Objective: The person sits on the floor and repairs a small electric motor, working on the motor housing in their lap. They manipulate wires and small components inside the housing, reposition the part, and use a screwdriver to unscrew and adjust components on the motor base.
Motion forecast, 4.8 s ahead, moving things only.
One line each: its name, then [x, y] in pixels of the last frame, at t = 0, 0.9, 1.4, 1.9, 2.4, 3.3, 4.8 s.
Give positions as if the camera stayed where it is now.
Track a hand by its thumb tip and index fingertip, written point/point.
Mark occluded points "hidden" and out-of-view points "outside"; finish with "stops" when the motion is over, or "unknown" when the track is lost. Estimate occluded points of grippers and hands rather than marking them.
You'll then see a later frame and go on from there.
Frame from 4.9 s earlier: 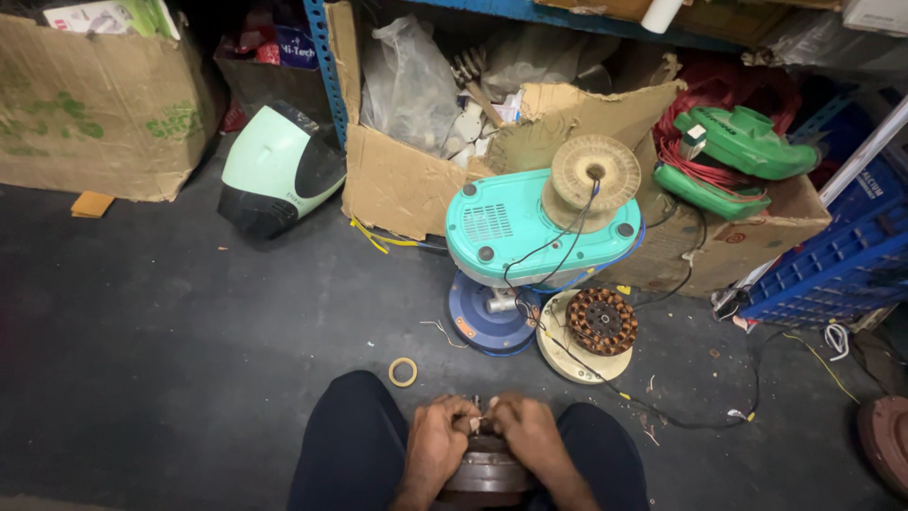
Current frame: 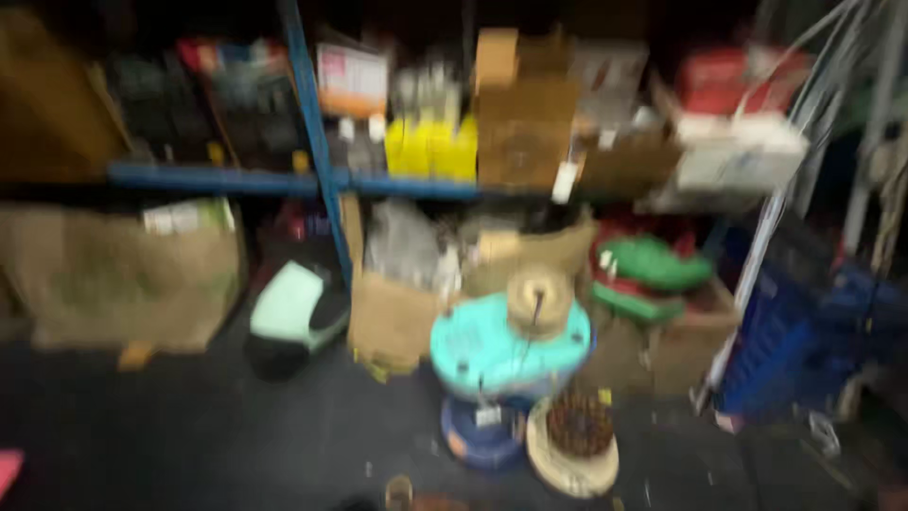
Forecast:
left hand: [462, 481]/[471, 463] outside stops

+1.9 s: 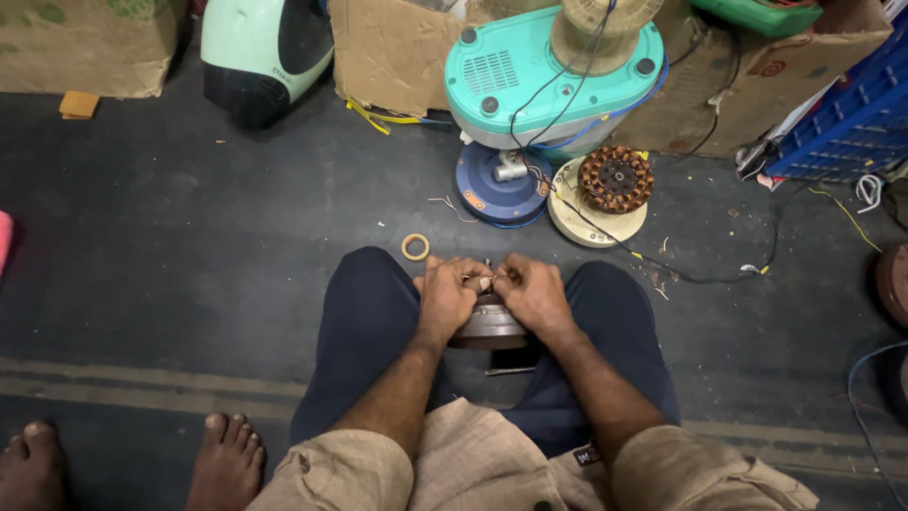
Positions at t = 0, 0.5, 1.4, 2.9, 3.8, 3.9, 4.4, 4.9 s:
right hand: [498, 278]/[502, 275] [511, 271]/[510, 267] [498, 277]/[502, 272] [503, 274]/[506, 270] [506, 280]/[503, 275] [506, 278]/[508, 275] [521, 275]/[517, 267] [517, 284]/[516, 274]

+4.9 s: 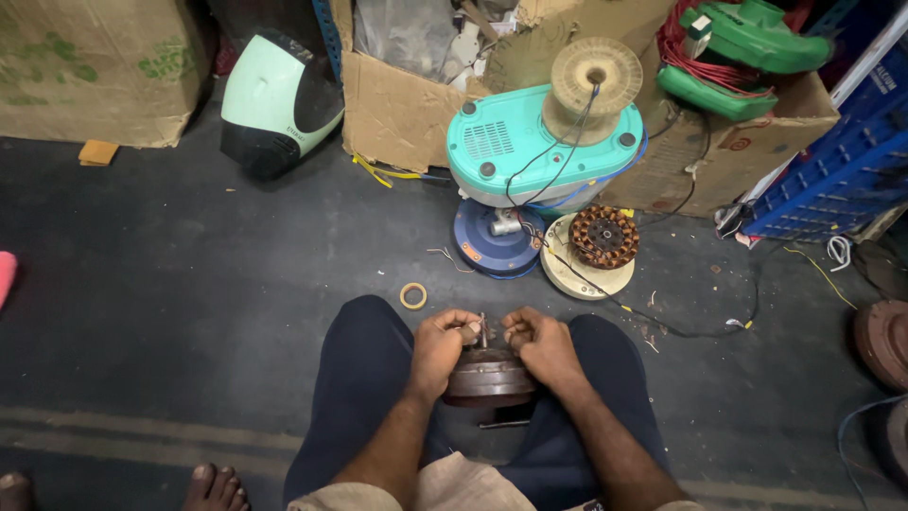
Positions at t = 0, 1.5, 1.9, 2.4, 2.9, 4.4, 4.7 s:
orange and green screwdriver: hidden outside [558, 283] [527, 339] [523, 338] [514, 332] [510, 330]
right hand: [511, 336]/[510, 325] [150, 409]/[82, 337] [570, 294]/[564, 275] [535, 339]/[538, 331] [531, 341]/[534, 328] [520, 332]/[521, 324] [517, 327]/[518, 320]

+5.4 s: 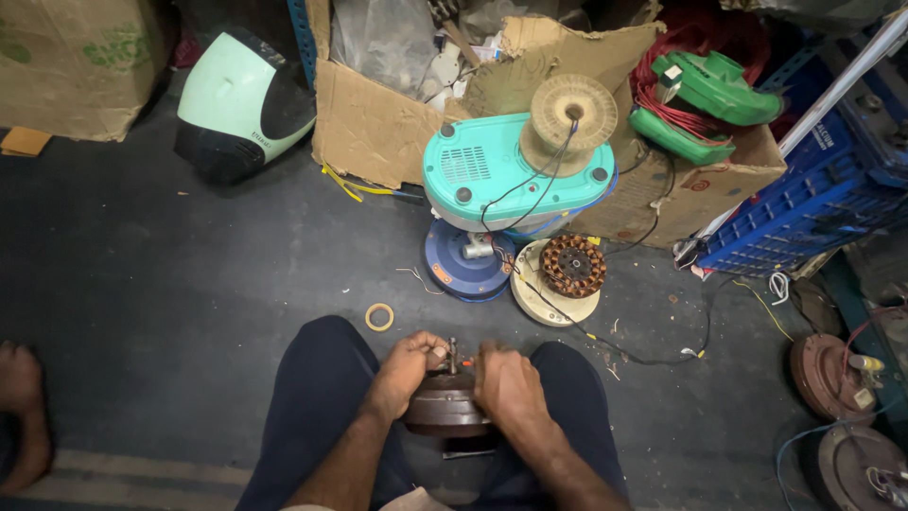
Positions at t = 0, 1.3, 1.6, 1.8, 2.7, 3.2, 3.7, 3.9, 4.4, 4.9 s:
orange and green screwdriver: [471, 363] [470, 362] [473, 364] [470, 362] [469, 362] [490, 347] [468, 340] [459, 344] stops
left hand: [443, 348]/[448, 350] [444, 349]/[448, 350] [443, 349]/[448, 351] [443, 349]/[448, 351] [444, 348]/[447, 351] [443, 350]/[448, 351] [445, 355]/[449, 354] [444, 357]/[447, 353] [436, 368]/[437, 366] [439, 366]/[435, 364]
right hand: [480, 359]/[483, 358] [479, 358]/[483, 358] [476, 354]/[485, 348] [477, 364]/[481, 352] [476, 353]/[485, 352] [497, 345]/[501, 342] [467, 348]/[471, 341] [463, 356]/[464, 343] stops

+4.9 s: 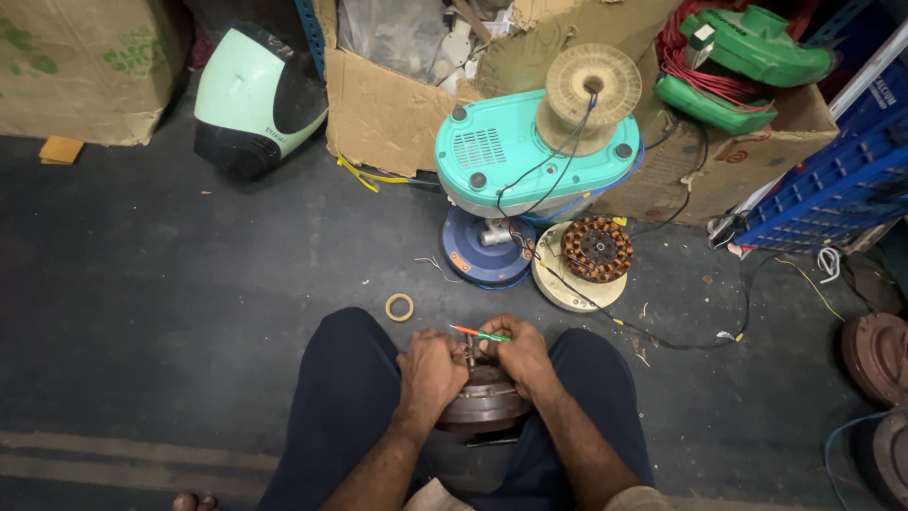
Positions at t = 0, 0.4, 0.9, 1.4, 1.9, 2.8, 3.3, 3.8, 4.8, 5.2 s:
orange and green screwdriver: [480, 334] [480, 335] [479, 336] [479, 336] [476, 336] [474, 336] [473, 337] [474, 336] [512, 360] [500, 364]
right hand: [481, 346]/[481, 334] [483, 347]/[483, 335] [481, 347]/[481, 335] [482, 347]/[482, 335] [479, 348]/[480, 335] [479, 348]/[478, 337] [478, 348]/[476, 336] [479, 348]/[479, 335] [522, 362]/[525, 350] [506, 366]/[508, 354]

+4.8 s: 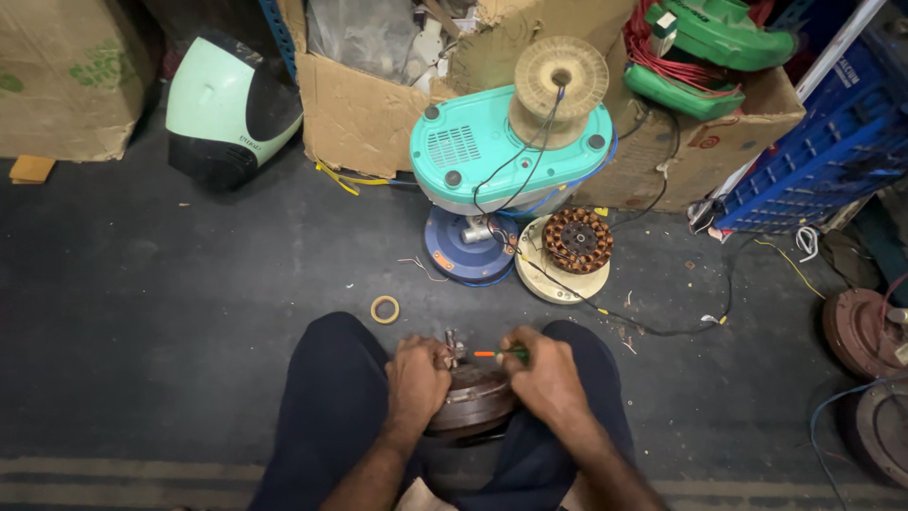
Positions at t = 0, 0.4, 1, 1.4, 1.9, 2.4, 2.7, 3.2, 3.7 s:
orange and green screwdriver: [497, 355] [484, 359] [480, 356] [473, 356] stops
right hand: [506, 356]/[508, 343] [490, 360]/[492, 349] [485, 361]/[487, 350] [480, 362]/[481, 353] [481, 361]/[485, 355] [484, 364]/[481, 358] [480, 361]/[480, 351] [482, 351]/[478, 346] [481, 349]/[487, 352]

